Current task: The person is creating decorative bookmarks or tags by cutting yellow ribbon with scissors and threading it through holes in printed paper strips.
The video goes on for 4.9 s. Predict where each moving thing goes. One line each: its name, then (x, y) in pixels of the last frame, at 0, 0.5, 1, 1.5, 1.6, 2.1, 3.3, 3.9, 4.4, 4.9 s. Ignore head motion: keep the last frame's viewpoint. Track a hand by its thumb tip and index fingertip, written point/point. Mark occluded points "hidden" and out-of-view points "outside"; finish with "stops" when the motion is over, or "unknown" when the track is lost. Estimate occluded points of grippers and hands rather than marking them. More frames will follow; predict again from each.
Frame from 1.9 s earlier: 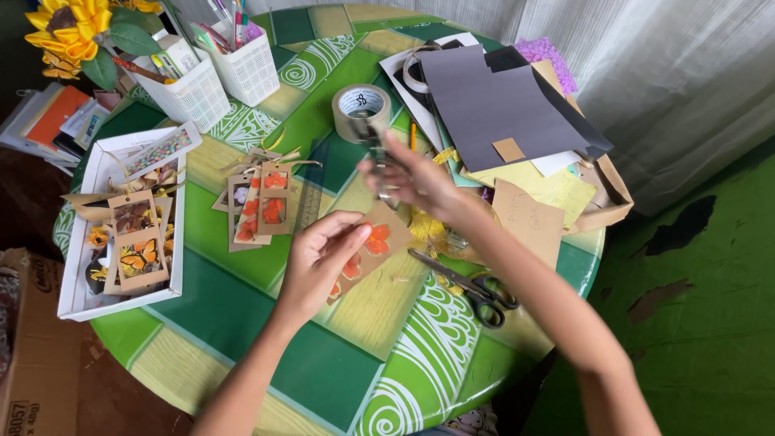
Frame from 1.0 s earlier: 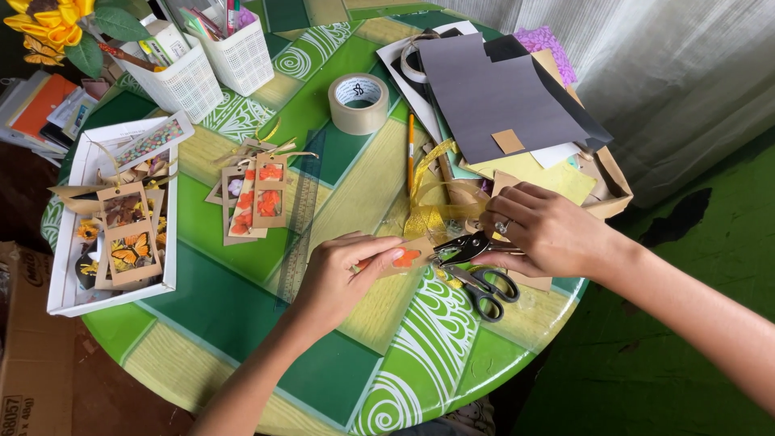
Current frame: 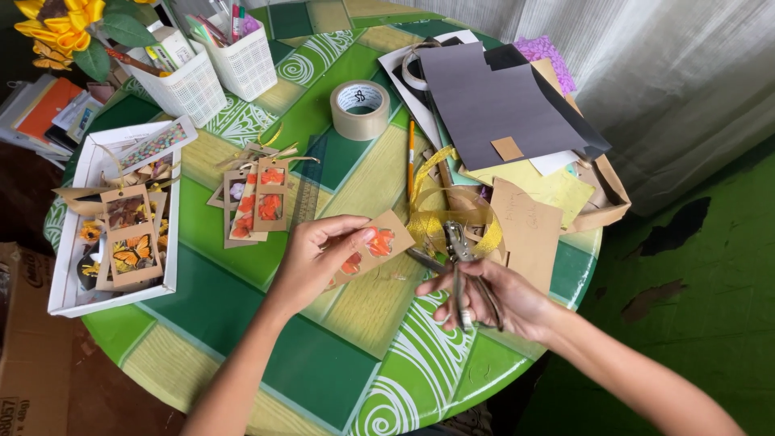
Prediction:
metal hole punch: (466, 276) (473, 315) (483, 306) (479, 315) (479, 324) (476, 337) (484, 346) (483, 348) (456, 311) (455, 255)
kraft bookmark with three orange flowers: (361, 254) (371, 264) (367, 258) (373, 282) (376, 299) (412, 327) (422, 343) (423, 347) (338, 294) (376, 303)
left hand: (366, 233)/(376, 223) (407, 244)/(413, 254) (402, 239)/(411, 244) (412, 262)/(416, 275) (418, 279)/(421, 291) (426, 313)/(389, 329) (440, 322)/(407, 338) (441, 324)/(407, 339) (463, 341)/(422, 321) (443, 288)/(423, 287)
right hand: (458, 272)/(435, 279) (467, 318)/(460, 355) (473, 313)/(456, 310) (466, 332)/(451, 329) (468, 340)/(462, 334) (478, 361)/(470, 325) (505, 329)/(488, 331) (506, 330)/(490, 332) (463, 302)/(475, 310) (452, 261)/(476, 277)

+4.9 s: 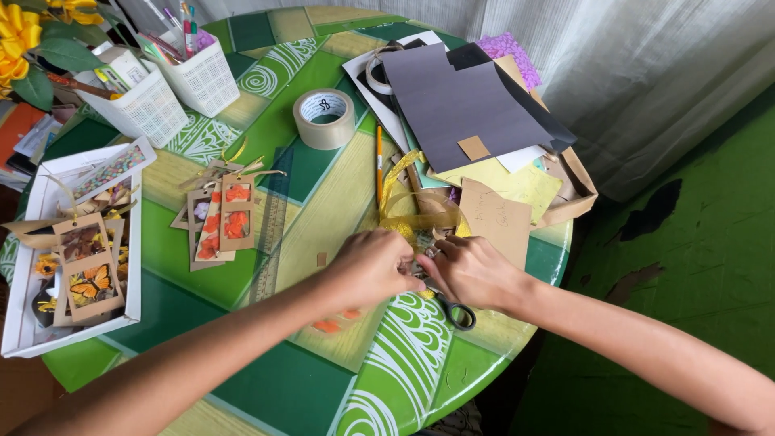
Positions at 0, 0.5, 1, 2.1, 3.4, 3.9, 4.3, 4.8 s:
metal hole punch: (426, 257) (417, 255) (427, 236) (214, 243) stops
kraft bookmark with three orange flowers: (345, 312) (350, 280) (308, 268) (303, 327) (314, 322) stops
black-handled scissors: (446, 303) (446, 303) (446, 303) (431, 289) (509, 296) (496, 361) (492, 360) (508, 347)
gold mesh ribbon: (419, 212) (419, 212) (419, 212) (419, 212) (444, 232) (429, 242) stops
left hand: (416, 291)/(395, 292) (373, 278)/(379, 270) (330, 257)/(330, 255) (320, 281)/(311, 242) (459, 294)/(458, 276) (447, 392)/(445, 386) (451, 425)/(459, 411) (449, 353)/(454, 317)
right hand: (422, 264)/(449, 278) (427, 244)/(459, 270) (418, 209)/(416, 252) (458, 296)/(455, 285) (474, 337)/(455, 314) (455, 392)/(449, 384) (457, 390)/(460, 395) (468, 377)/(461, 374)

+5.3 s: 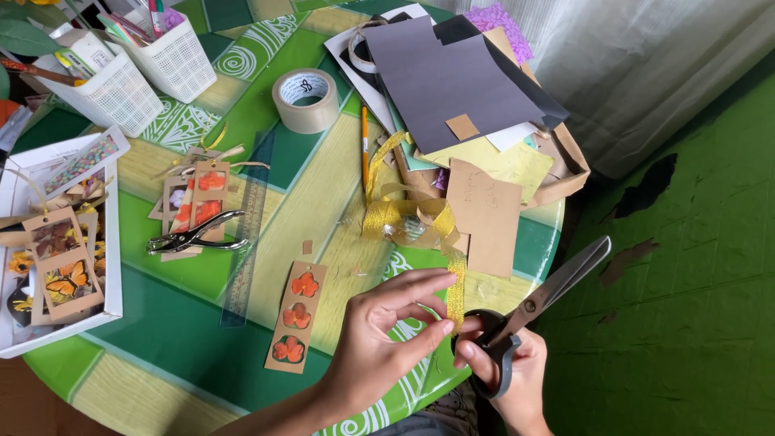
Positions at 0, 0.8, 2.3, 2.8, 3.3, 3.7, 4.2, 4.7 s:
black-handled scissors: (526, 310) (557, 321) (467, 353) (470, 347) (468, 346) (471, 346) (473, 344) (465, 337)
left hand: (451, 326)/(457, 277) (456, 327)/(462, 262) (458, 307)/(462, 234) (460, 307)/(463, 237) (458, 304)/(464, 239) (465, 317)/(475, 255) (468, 315)/(475, 253) (463, 282)/(466, 231)
right hand: (460, 342)/(463, 342) (469, 331)/(467, 361) (457, 408)/(449, 380) (459, 402)/(458, 395) (455, 400)/(457, 399) (458, 401)/(456, 398) (454, 395)/(453, 395) (444, 381)/(455, 387)

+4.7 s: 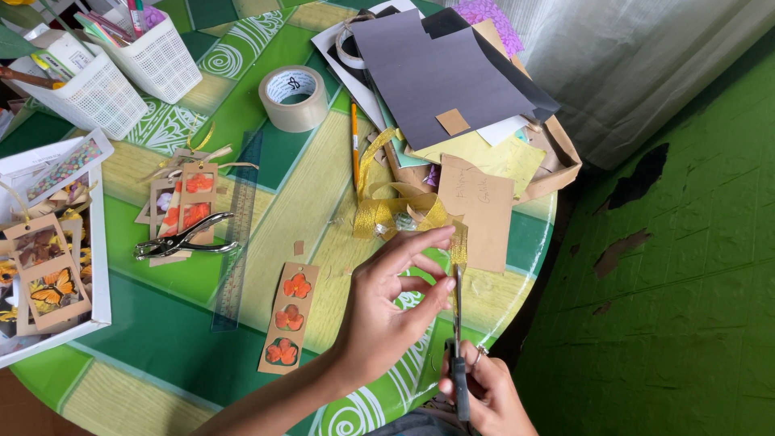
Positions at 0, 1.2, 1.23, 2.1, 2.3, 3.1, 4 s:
black-handled scissors: (458, 337) (463, 349) (462, 348) (470, 351) stops
left hand: (452, 284)/(453, 232) (461, 315)/(475, 265) (460, 315)/(476, 256) (460, 291)/(459, 235) (459, 296)/(460, 237) (460, 305)/(462, 236) (463, 321)/(483, 254)
right hand: (437, 382)/(449, 387) (459, 410)/(451, 405) (459, 410)/(452, 406) (457, 405)/(453, 399) (454, 403)/(451, 394) (449, 403)/(447, 387) (453, 400)/(451, 391)

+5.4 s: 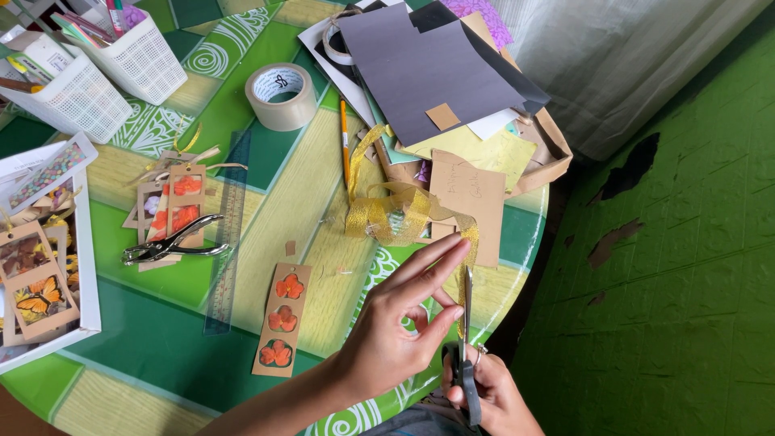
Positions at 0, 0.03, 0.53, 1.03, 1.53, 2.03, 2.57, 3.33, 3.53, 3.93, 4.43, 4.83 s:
left hand: (453, 309)/(467, 249) (454, 310)/(467, 249) (464, 326)/(475, 263) (464, 324)/(474, 261) (465, 303)/(468, 249) (456, 286)/(468, 251) (458, 292)/(462, 237) (459, 301)/(473, 244) (458, 300)/(470, 244) (465, 317)/(479, 252) (467, 325)/(480, 252) (465, 331)/(480, 259)
right hand: (448, 392)/(452, 391) (447, 393)/(452, 391) (453, 393)/(454, 387) (453, 387)/(457, 388) (447, 385)/(453, 389) (444, 388)/(452, 390) (449, 395)/(453, 393) (453, 395)/(456, 394) (448, 389)/(454, 392) (456, 392)/(455, 389) (454, 389)/(450, 378) (455, 388)/(445, 375)

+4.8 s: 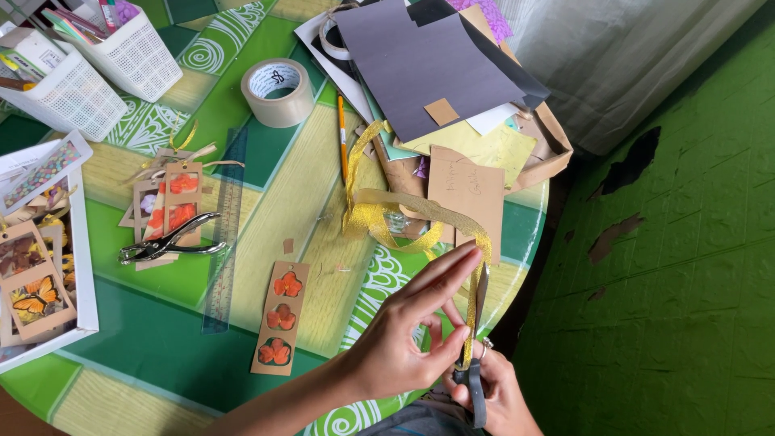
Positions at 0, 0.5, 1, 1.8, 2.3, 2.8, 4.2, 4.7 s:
black-handled scissors: (472, 340) (471, 336) (467, 335) (472, 342) (473, 343) (478, 341) (469, 356) (469, 352)
left hand: (464, 330)/(479, 258) (464, 334)/(476, 257) (464, 282)/(472, 247) (465, 303)/(472, 243) (468, 309)/(476, 247) (472, 322)/(483, 259) (412, 330)/(473, 291) (418, 332)/(477, 275)
right hand: (455, 387)/(445, 374) (450, 383)/(448, 375) (444, 380)/(453, 385) (456, 393)/(457, 390) (454, 390)/(455, 388) (463, 392)/(460, 389) (499, 423)/(494, 418) (491, 416)/(486, 415)

